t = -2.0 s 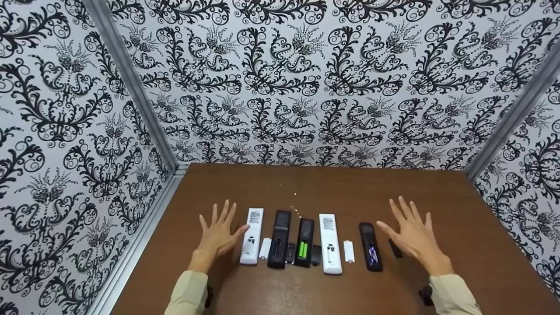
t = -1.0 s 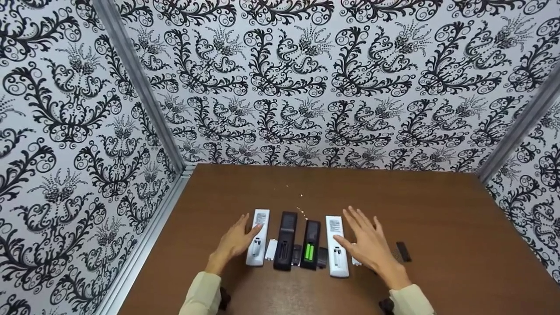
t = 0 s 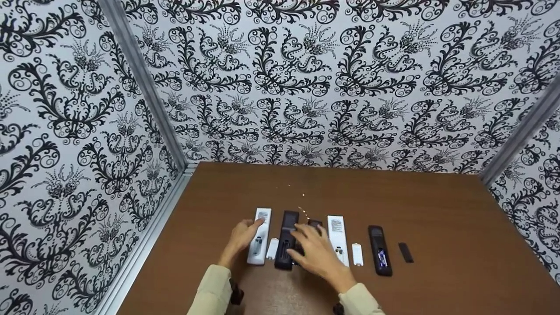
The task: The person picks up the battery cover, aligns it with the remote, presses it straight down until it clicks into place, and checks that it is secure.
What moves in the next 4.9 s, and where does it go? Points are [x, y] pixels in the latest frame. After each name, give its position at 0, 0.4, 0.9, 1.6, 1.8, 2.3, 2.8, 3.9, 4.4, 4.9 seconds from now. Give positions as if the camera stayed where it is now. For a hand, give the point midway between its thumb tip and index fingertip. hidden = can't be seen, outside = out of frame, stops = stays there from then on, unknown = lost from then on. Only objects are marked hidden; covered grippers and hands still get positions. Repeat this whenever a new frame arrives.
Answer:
white battery cover: [273, 249] [273, 249] [273, 244] [272, 245] [270, 244] [268, 245] [263, 245] [259, 245] stops
left hand: [260, 223] [261, 225] [264, 233] [266, 237] [264, 236] [263, 230] stops
right hand: [291, 242] [277, 250] [270, 258] [271, 260] [270, 258] [267, 257] [264, 251] [260, 238] [260, 240] unknown

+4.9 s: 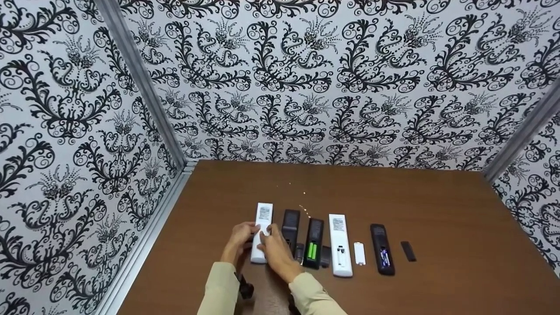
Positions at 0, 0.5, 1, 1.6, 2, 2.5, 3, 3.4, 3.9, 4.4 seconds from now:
black battery cover: [299, 253] [299, 253] [299, 253] hidden hidden hidden [301, 252] [299, 243] [292, 247] [290, 246]
left hand: [261, 228] [261, 228] [260, 231] [277, 226] [291, 234] [291, 234] [292, 235] [288, 231] stops

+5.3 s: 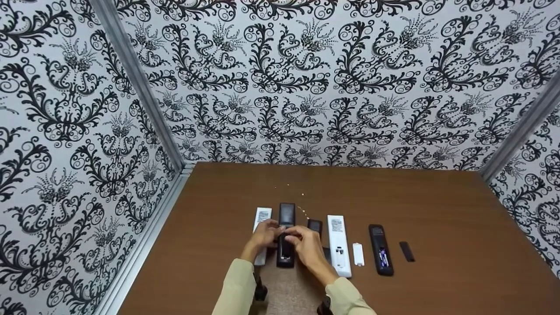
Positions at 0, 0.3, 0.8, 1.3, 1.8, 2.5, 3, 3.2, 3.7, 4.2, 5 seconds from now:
long black remote control: [286, 235] [286, 236] [287, 235] [288, 236] [293, 235] [295, 235] [298, 227] stops
short black remote control: [315, 227] [315, 227] [315, 227] [315, 227] [315, 227] [315, 227] [315, 227] [319, 242] [317, 243] [314, 243] [312, 239]
black battery cover: [325, 256] [325, 256] [325, 256] [325, 256] [325, 256] [325, 256] [325, 256] [326, 256] [324, 254] [328, 252] [320, 246]
left hand: [285, 230] [285, 230] [285, 229] [285, 230] [287, 228] [287, 232] [308, 230] [317, 237] [318, 241] [315, 236] [309, 228]
right hand: [287, 237] [287, 240] [288, 242] [289, 243] [286, 245] [299, 247] [321, 258] [324, 265] [324, 267] [327, 257] [320, 243]

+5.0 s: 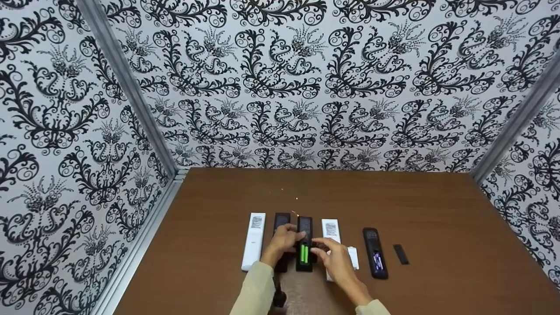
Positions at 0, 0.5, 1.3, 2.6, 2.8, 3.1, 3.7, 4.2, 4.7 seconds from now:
white remote control: [331, 233] [331, 233] [331, 233] [331, 233] [331, 233] [331, 233] [331, 233] [341, 250] [344, 252]
black battery cover: [313, 250] [306, 253] [304, 254] hidden hidden hidden hidden [301, 256] [301, 256]
left hand: [303, 233] [304, 232] [304, 233] [304, 237] [304, 238] [304, 240] [326, 240] [332, 240] [337, 246]
right hand: [314, 247] [307, 246] [306, 247] [301, 258] [301, 260] [303, 261] [343, 260] [353, 267] [351, 270]

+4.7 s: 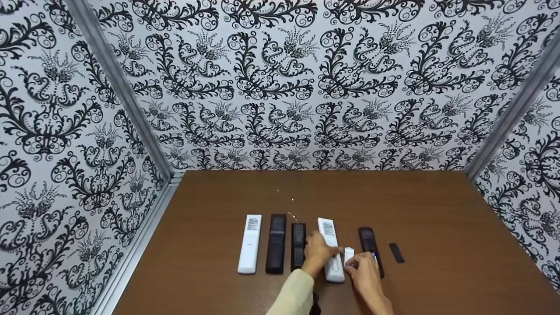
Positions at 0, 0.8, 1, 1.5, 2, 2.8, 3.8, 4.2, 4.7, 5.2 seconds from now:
white battery cover: [349, 256] [343, 251] [342, 254] [334, 261] [333, 262] [331, 262] [330, 263] [331, 265] [329, 261] [329, 261]
left hand: [333, 246] [327, 240] [327, 239] [327, 239] [327, 240] [327, 239] [327, 242] [336, 237] [366, 250] [376, 253]
right hand: [348, 269] [344, 256] [342, 249] [335, 254] [331, 255] [331, 254] [326, 260] [355, 256] [397, 258] [401, 261]

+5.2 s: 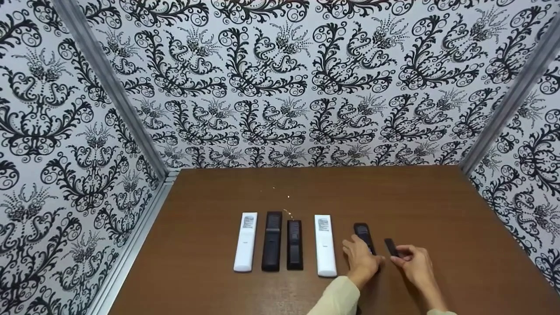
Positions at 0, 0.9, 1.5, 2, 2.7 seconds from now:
slim black battery cover: [392, 248] [397, 246] [383, 248] [370, 254] [370, 256]
right hand: [396, 256] [397, 253] [388, 251] [376, 251] [370, 250]

